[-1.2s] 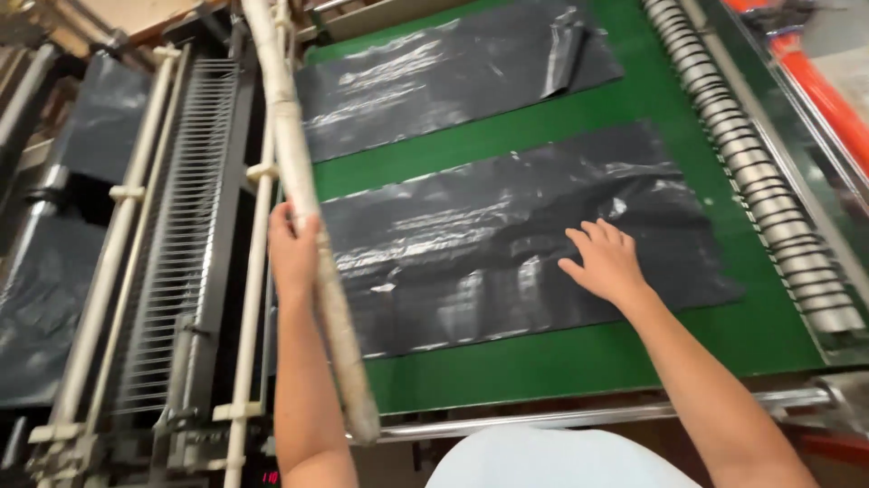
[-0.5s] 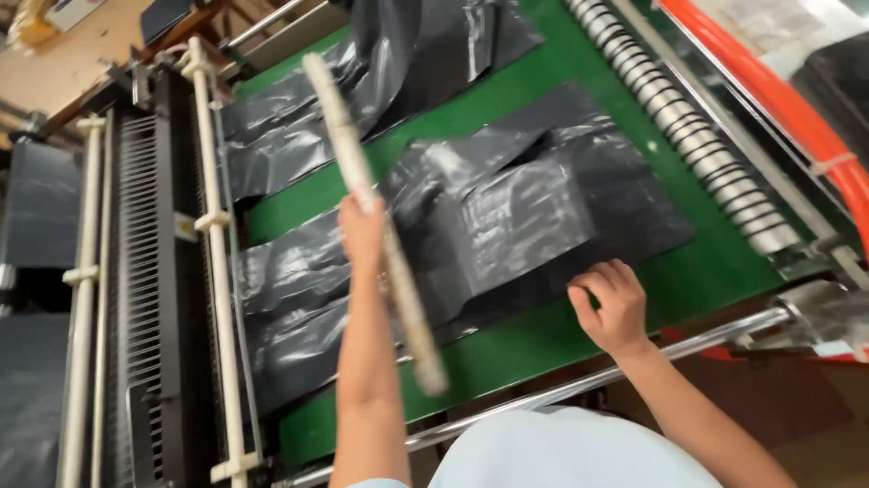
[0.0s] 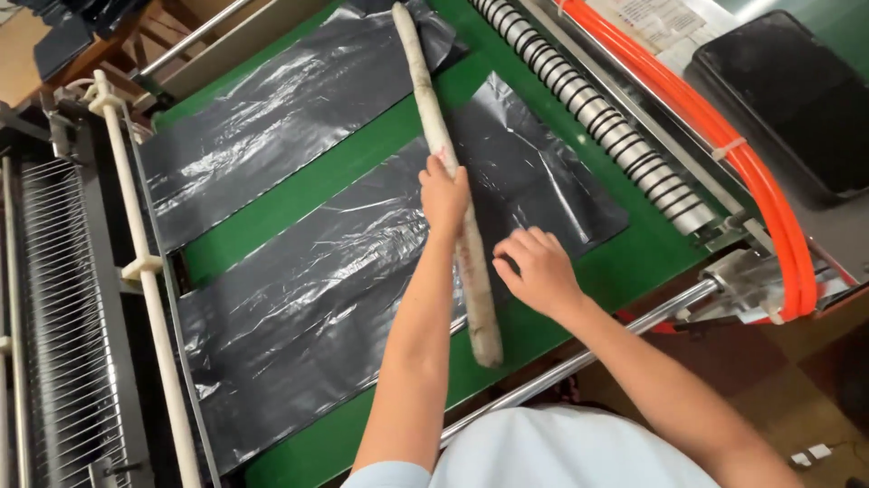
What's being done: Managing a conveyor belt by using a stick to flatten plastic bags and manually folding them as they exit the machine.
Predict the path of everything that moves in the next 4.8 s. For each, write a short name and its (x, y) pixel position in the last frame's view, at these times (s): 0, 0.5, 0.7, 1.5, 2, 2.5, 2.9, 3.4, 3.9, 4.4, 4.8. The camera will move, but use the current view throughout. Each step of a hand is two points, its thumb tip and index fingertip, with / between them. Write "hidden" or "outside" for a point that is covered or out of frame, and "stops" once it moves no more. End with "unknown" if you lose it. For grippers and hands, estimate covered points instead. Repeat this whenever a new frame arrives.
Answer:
long whitish wrapped stick: (445, 169) (216, 285) (149, 334) (445, 166) (284, 240) (128, 357) (316, 227) (425, 168) (179, 323) (222, 297) (429, 171)
left hand: (462, 171)/(435, 162) (237, 295)/(205, 290) (176, 338)/(139, 345) (461, 177)/(436, 167) (289, 243)/(264, 232) (150, 352)/(106, 358) (339, 230)/(311, 226) (436, 175)/(414, 160) (194, 320)/(156, 317) (239, 294)/(214, 294) (448, 186)/(422, 173)
right hand: (496, 258)/(500, 256) (467, 254)/(461, 232) (473, 302)/(471, 298) (510, 276)/(515, 258) (499, 265)/(494, 234) (485, 282)/(483, 285) (506, 265)/(525, 272) (505, 269)/(504, 249) (491, 290)/(481, 266) (500, 272)/(504, 269) (516, 258)/(520, 241)

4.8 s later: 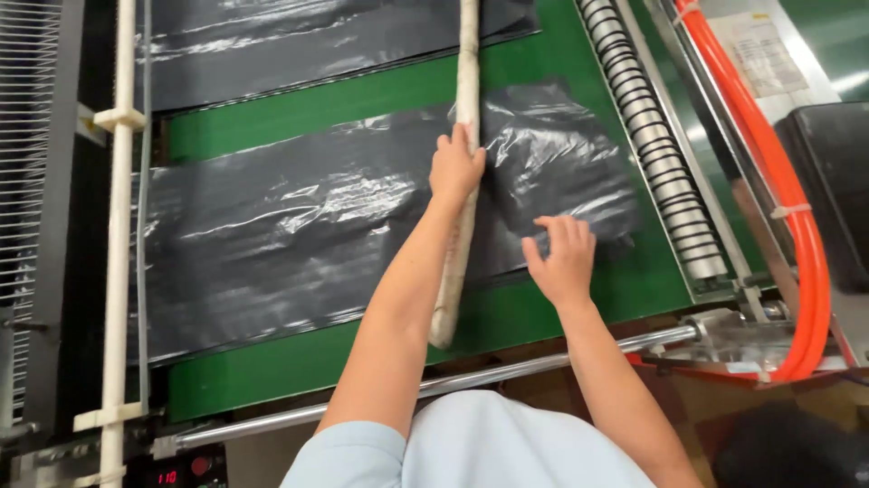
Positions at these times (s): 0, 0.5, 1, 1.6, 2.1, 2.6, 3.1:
long whitish wrapped stick: (467, 129) (361, 131) (93, 213) (443, 127) (432, 121) (138, 182) (279, 161)
left hand: (480, 151)/(458, 128) (369, 143)/(345, 113) (112, 214)/(73, 200) (457, 140)/(435, 123) (438, 130)/(423, 106) (158, 186)/(115, 167) (274, 169)/(264, 159)
right hand: (527, 241)/(536, 227) (511, 255)/(515, 237) (503, 251)/(501, 252) (545, 233)/(554, 229) (506, 234)/(516, 203) (510, 243)/(511, 234) (543, 238)/(542, 245)

